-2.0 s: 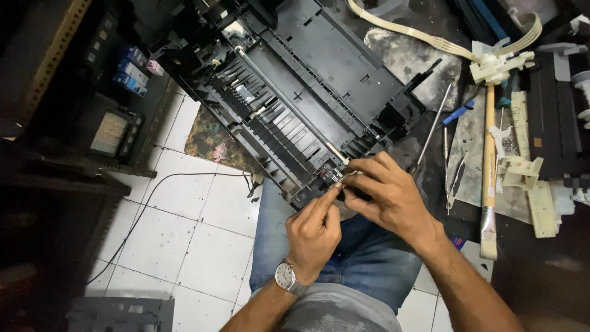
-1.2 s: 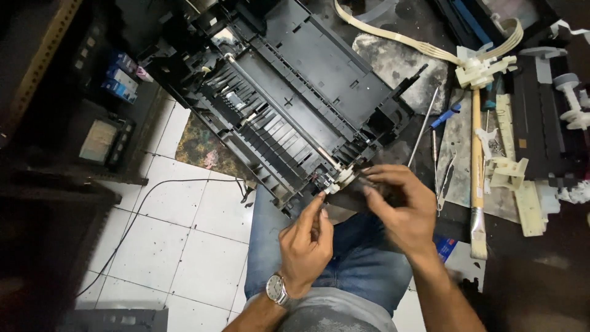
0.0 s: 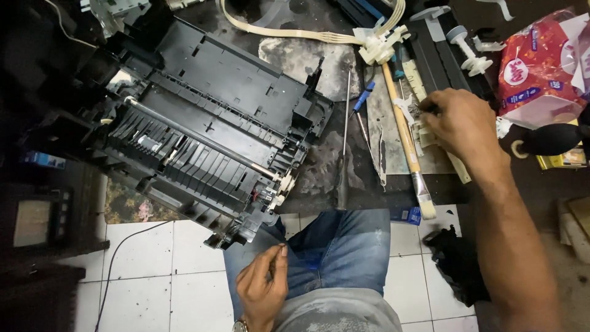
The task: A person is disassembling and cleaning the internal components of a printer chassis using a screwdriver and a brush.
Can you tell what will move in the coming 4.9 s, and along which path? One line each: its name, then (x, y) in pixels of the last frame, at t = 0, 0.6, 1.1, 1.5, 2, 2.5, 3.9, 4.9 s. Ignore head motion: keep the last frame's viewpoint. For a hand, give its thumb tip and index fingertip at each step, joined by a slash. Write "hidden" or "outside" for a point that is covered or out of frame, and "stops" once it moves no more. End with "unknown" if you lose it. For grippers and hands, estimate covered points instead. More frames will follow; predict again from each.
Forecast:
small white plastic part: (277, 199) (277, 199) (277, 199) (266, 203) (268, 205) (266, 209) (307, 181) (313, 194)
left hand: (282, 251)/(279, 247) (281, 245)/(274, 251) (268, 227)/(253, 208) (263, 223)/(254, 216) (267, 223)/(257, 214) (264, 225)/(254, 214) (291, 194)/(288, 181) (297, 194)/(297, 190)
right hand: (428, 118)/(430, 107) (407, 155)/(416, 148) (272, 212)/(268, 195) (271, 209)/(268, 192) (272, 215)/(275, 195) (270, 222)/(274, 201) (322, 197)/(317, 170) (331, 190)/(321, 176)

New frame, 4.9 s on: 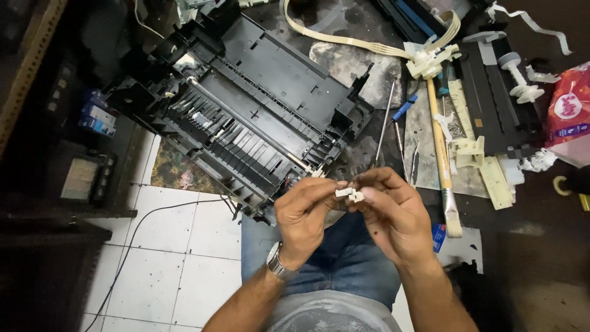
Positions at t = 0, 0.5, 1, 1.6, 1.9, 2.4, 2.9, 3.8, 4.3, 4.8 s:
small white plastic part: (350, 194) (355, 191) (362, 190) (369, 187) (366, 185) (352, 173) (351, 170) stops
long wooden-handled brush: (441, 157) (441, 157) (441, 157) (441, 157) (441, 157) (445, 160) (454, 157) (491, 210) (496, 220) (494, 211)
left hand: (337, 189)/(339, 186) (339, 189)/(342, 184) (353, 198)/(351, 187) (370, 198)/(363, 169) (369, 197)/(367, 172) (347, 183)/(349, 155) (343, 181)/(345, 155) (347, 180)/(346, 158) (346, 180)/(346, 159) (340, 179)/(342, 157)
right hand: (371, 192)/(363, 177) (376, 188)/(363, 178) (363, 198)/(369, 182) (377, 191)/(376, 177) (375, 191)/(379, 176) (441, 188)/(462, 183) (464, 207)/(477, 206) (436, 203)/(466, 194) (436, 192)/(467, 190) (447, 191)/(478, 186)

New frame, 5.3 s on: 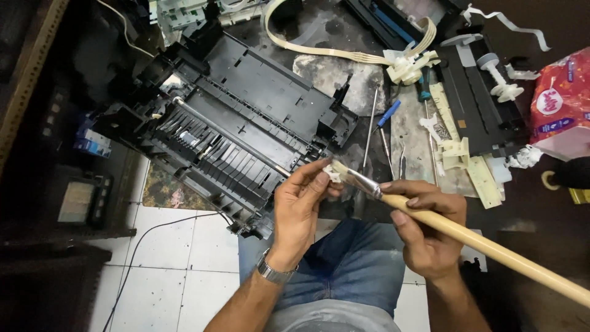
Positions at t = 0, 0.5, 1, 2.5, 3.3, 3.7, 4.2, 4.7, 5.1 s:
small white plastic part: (332, 172) (334, 175) (341, 189) hidden (335, 187) (356, 196) (381, 207) (448, 129) (447, 130)
long wooden-handled brush: (461, 234) (470, 228) (479, 258) (480, 245) (416, 165) (407, 166) (406, 161) stops
left hand: (325, 179)/(329, 160) (326, 180)/(333, 163) (333, 192)/(340, 174) (345, 197)/(344, 178) (333, 198)/(330, 181) (354, 207)/(353, 190) (382, 217)/(381, 202) (359, 266)/(365, 246) (328, 296)/(331, 284)
right hand: (397, 215)/(420, 204) (415, 222)/(434, 209) (433, 251)/(467, 237) (434, 234)/(459, 224) (419, 198)/(434, 185) (413, 197)/(432, 183) (383, 227)/(384, 200) (448, 143)/(463, 124) (458, 137)/(457, 121)

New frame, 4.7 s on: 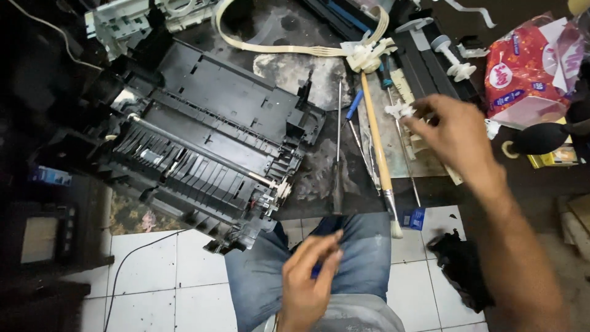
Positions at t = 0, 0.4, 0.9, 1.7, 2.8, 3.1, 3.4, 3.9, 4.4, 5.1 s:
small white plastic part: (406, 111) (406, 111) (380, 103) stops
metal tweezers: (373, 164) (373, 164) (373, 164) (373, 164) (373, 164) (373, 164) (373, 164) (373, 164) (369, 131) (290, 211)
left hand: (339, 258)/(341, 237) (314, 291)/(315, 279) (273, 263)/(266, 269) (273, 230)/(261, 212) (272, 226)/(261, 209) stops
right hand: (408, 124)/(419, 104) (417, 117)/(415, 101) (380, 156)/(391, 157) (275, 209)/(285, 177) (275, 207)/(287, 169) (280, 213)/(289, 177) (298, 217)/(299, 206) (358, 132)/(380, 130) (366, 106)/(373, 106) (294, 222)/(281, 211)

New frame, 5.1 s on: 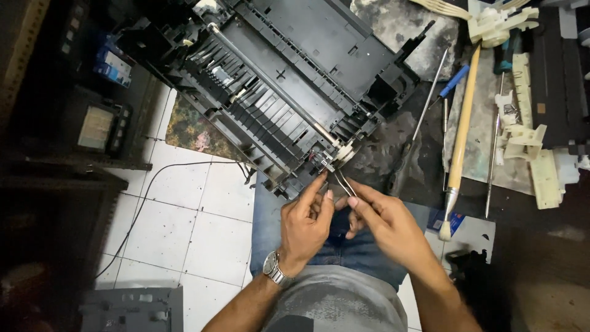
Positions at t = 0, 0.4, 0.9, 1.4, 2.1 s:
metal tweezers: (347, 186) (341, 181) (338, 177) (342, 179) (341, 184)
right hand: (352, 201)/(339, 184) (355, 196)/(345, 185) (351, 186)/(340, 180) (354, 187)/(344, 181) (357, 201)/(350, 191)

